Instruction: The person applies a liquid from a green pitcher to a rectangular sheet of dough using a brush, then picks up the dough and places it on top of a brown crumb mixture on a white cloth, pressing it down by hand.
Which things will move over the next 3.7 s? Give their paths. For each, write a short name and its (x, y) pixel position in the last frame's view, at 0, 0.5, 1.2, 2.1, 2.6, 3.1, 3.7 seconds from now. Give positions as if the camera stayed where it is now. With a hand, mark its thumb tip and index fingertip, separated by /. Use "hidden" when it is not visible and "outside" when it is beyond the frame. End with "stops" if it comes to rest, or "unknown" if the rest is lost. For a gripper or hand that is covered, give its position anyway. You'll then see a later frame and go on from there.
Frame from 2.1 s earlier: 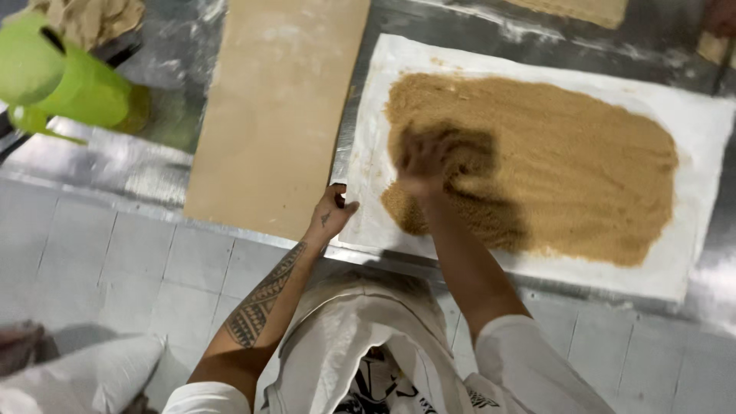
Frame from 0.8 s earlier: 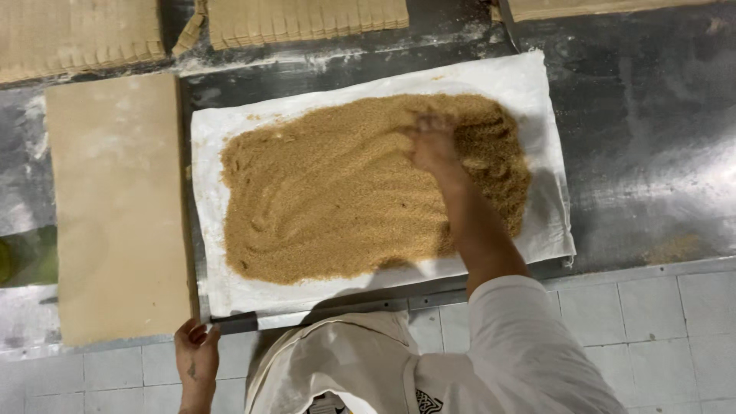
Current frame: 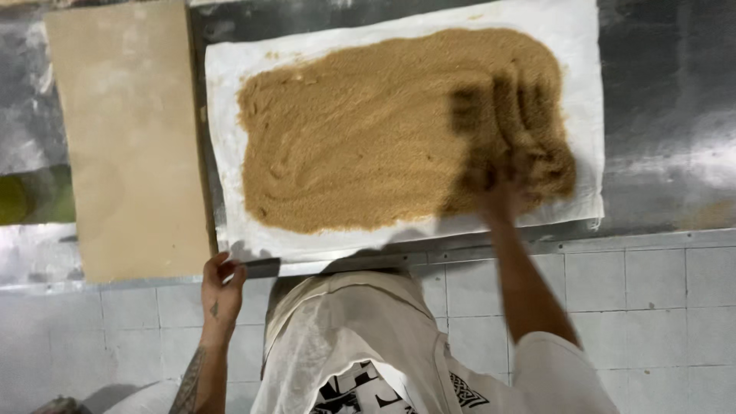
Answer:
green plastic pitcher: (11, 199) (11, 199) (11, 199) (11, 199) (54, 205) (87, 250) (76, 205)
yellow and black brush: outside outside outside outside (10, 218) (37, 273) outside
left hand: (241, 270)/(227, 256) (249, 253)/(232, 234) (184, 313)/(169, 303) outside outside outside outside
right hand: (481, 178)/(503, 154) (281, 223)/(267, 196) (328, 84)/(343, 40) (431, 138)/(438, 114) (132, 197)/(127, 166) outside outside

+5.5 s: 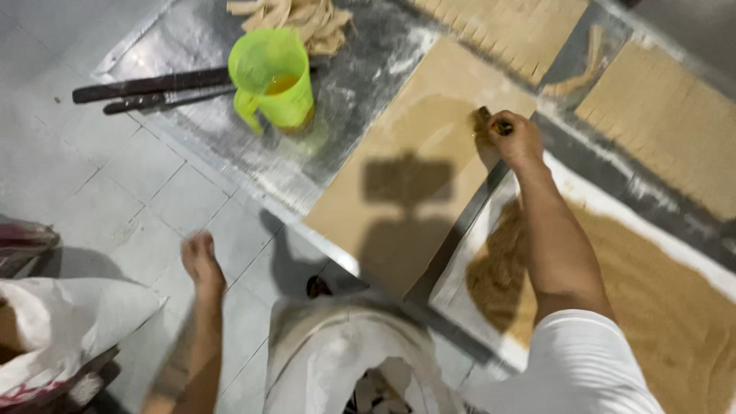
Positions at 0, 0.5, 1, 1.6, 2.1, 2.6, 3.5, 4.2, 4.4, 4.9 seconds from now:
yellow and black brush: (489, 123) (390, 212) (474, 72) (489, 32) (465, 90) (582, 114) (544, 57) (463, 79) (402, 158) (418, 161)
left hand: (205, 236)/(206, 238) (240, 311)/(228, 306) (274, 321)/(261, 319) (284, 291)/(272, 290) (284, 292)/(276, 295) (282, 276)/(279, 276) (276, 301)/(274, 302) (281, 337)/(279, 338) (274, 333)/(273, 333) (185, 328)/(185, 325)
right hand: (487, 133)/(488, 125) (394, 213)/(393, 205) (460, 72)/(459, 68) (481, 32)/(487, 30) (452, 94)/(456, 89) (600, 96)/(610, 100) (530, 62)/(528, 63) (451, 81)/(450, 85) (402, 158)/(404, 155) (407, 163)/(407, 158)

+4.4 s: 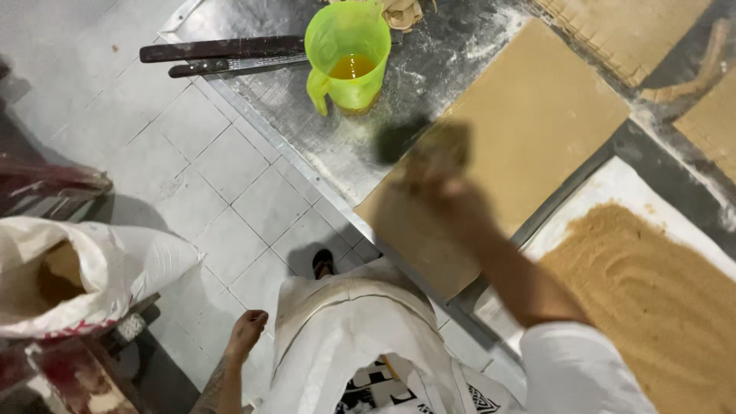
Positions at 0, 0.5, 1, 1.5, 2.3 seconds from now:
yellow and black brush: (423, 170) (435, 178) (316, 221) (391, 301) (363, 239)
left hand: (269, 309)/(268, 309) (188, 287)/(189, 284) (187, 269)/(191, 266) (194, 258)/(198, 255) (241, 312)/(242, 309)
right hand: (424, 170)/(426, 167) (427, 178)/(428, 172) (314, 231)/(318, 225) (391, 309)/(397, 302) (359, 242)/(360, 237)

